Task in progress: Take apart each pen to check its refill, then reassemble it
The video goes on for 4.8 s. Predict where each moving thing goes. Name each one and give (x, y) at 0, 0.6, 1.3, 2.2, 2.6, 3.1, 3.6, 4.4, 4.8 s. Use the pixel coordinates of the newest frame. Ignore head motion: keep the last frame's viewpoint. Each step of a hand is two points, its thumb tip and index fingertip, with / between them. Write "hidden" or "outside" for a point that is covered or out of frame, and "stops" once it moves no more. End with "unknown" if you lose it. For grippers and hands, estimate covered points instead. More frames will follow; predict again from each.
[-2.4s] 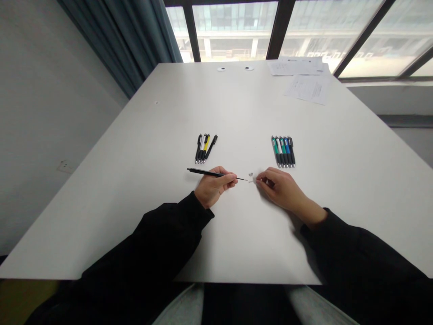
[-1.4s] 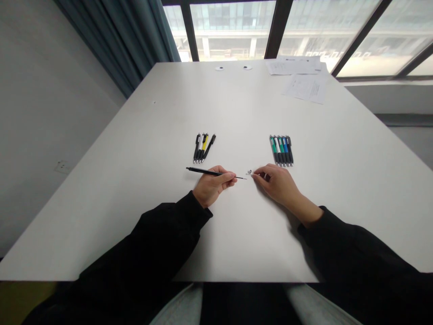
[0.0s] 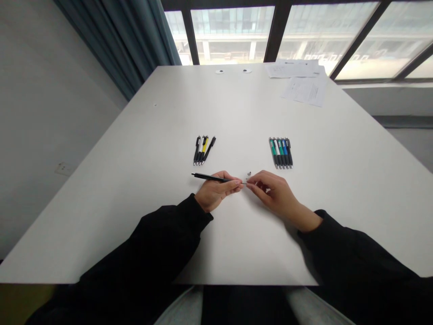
black click pen: (213, 179) (205, 176) (207, 175) (244, 178) (247, 183) (247, 179) (246, 178) (247, 179) (248, 181)
left hand: (241, 182)/(234, 182) (233, 174)/(225, 177) (234, 175)/(227, 178) (235, 183)/(232, 177) (232, 184)/(233, 179) (232, 180)/(233, 177) (229, 179)/(232, 175) stops
right hand: (249, 188)/(247, 187) (263, 184)/(262, 184) (261, 178)/(260, 179) (265, 183)/(265, 183) (264, 185)/(263, 186) (265, 181)/(264, 182) (265, 181)/(265, 180) (265, 185)/(266, 181) (266, 185)/(265, 183)

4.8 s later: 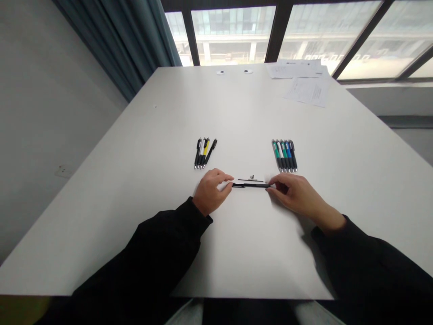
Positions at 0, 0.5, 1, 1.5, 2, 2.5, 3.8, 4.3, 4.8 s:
black click pen: (251, 185) (252, 195) (238, 199) (237, 215) (239, 227) (238, 226) (244, 214) stops
thin pen refill: (251, 181) (251, 181) (252, 182) (258, 178) (271, 199) (268, 196) hidden hidden hidden
small pen spring: hidden hidden (253, 183) (253, 183) (253, 183) (253, 183) (254, 183) (262, 187) (263, 187)
left hand: (231, 183)/(234, 180) (250, 202)/(254, 200) (244, 195)/(241, 192) (240, 217)/(239, 210) (242, 230)/(245, 224) (248, 224)/(246, 221) (253, 212)/(247, 207) stops
right hand: (270, 189)/(268, 187) (263, 188)/(266, 194) (264, 184)/(262, 184) (273, 183)/(273, 186) (291, 181)/(289, 179) (280, 184)/(279, 183) (258, 190)/(255, 185) (264, 187)/(265, 191) (267, 188)/(265, 188)

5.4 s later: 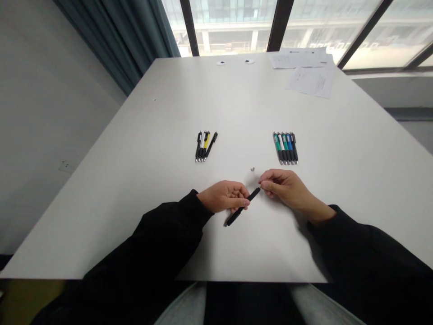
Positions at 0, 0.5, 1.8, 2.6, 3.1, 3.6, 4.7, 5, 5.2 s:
black click pen: (244, 206) (244, 204) (242, 206) (242, 207) (241, 208) (243, 207) (245, 178) stops
silver pen tip cone: (252, 169) (252, 169) (261, 187) (262, 190) (260, 192) (263, 191) (218, 179) (215, 180) (214, 179)
left hand: (254, 205)/(247, 200) (253, 201)/(247, 199) (252, 205)/(246, 201) (253, 206)/(246, 203) (253, 207)/(246, 204) (253, 207)/(246, 203) (242, 181)/(235, 179) stops
right hand: (260, 183)/(260, 185) (260, 175)/(254, 166) (262, 188)/(260, 187) (259, 186)/(265, 197) (259, 187)/(264, 195) (258, 185)/(268, 199) (272, 174)/(270, 174) stops

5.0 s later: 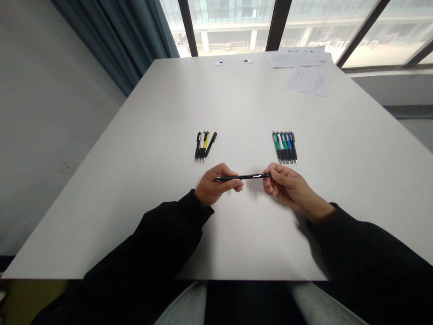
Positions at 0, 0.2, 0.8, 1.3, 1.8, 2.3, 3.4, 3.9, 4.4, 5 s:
black click pen: (243, 177) (242, 178) (252, 178) (255, 197) (240, 176) (239, 167) (273, 143) stops
silver pen tip cone: (214, 180) (213, 179) (229, 202) (244, 224) (247, 202) (248, 189) (274, 161) stops
black click pen: (210, 145) (210, 145) (210, 145) (210, 145) (210, 145) (210, 145) (210, 145) (210, 145) (213, 144) (219, 153)
left hand: (241, 181)/(232, 178) (241, 181)/(232, 178) (249, 189)/(249, 187) (260, 223)/(255, 215) (258, 195)/(246, 194) (253, 180)/(247, 188) (247, 185)/(245, 189) (209, 157)/(207, 151) (209, 156)/(211, 155) (213, 160)/(213, 158)
right hand: (270, 172)/(267, 174) (270, 173)/(268, 175) (278, 159)/(270, 164) (264, 170)/(260, 179) (248, 191)/(258, 201) (246, 195)/(251, 200) (273, 164)/(276, 173) (269, 164)/(276, 175) (260, 170)/(271, 179) (259, 173)/(267, 178)

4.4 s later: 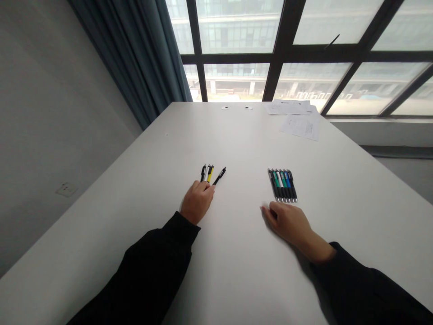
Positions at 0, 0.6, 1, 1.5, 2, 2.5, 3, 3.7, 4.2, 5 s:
black click pen: (218, 179) (223, 187) (247, 208) (246, 202) (245, 200) (246, 201) (246, 203) stops
left hand: (213, 191)/(215, 189) (217, 194)/(217, 192) (231, 209)/(234, 207) (228, 204)/(224, 199) (226, 203)/(224, 198) (226, 203)/(224, 198) (225, 200)/(224, 202) (227, 201)/(225, 212) stops
right hand: (263, 208)/(274, 218) (262, 211)/(270, 217) (265, 212)/(264, 210) (269, 206)/(267, 205) (269, 207)/(268, 205) (270, 205)/(269, 206) (270, 206)/(271, 215) (271, 204)/(276, 217) stops

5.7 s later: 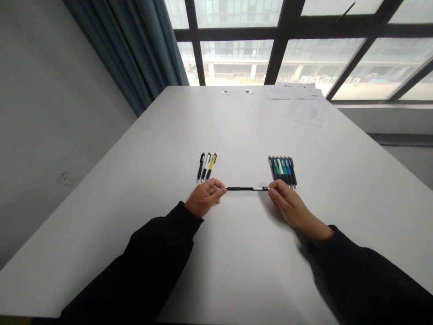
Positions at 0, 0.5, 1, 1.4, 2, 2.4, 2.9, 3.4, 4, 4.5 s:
black click pen: (247, 189) (246, 189) (246, 189) (247, 190) (252, 222) (228, 217) (225, 223) (226, 221) stops
left hand: (227, 189)/(224, 191) (226, 192)/(223, 189) (227, 190)/(223, 191) (225, 188)/(224, 197) (260, 248)/(256, 238) (253, 221)/(244, 217) (251, 218)/(241, 226) (251, 216)/(245, 224) (251, 218)/(242, 226) (250, 216)/(246, 222)
right hand: (270, 189)/(271, 196) (268, 190)/(270, 193) (269, 190)/(271, 195) (269, 188)/(274, 200) (263, 197)/(259, 210) (253, 208)/(262, 226) (252, 212)/(256, 217) (254, 214)/(251, 209) (254, 219)/(253, 210) (254, 219)/(256, 216)

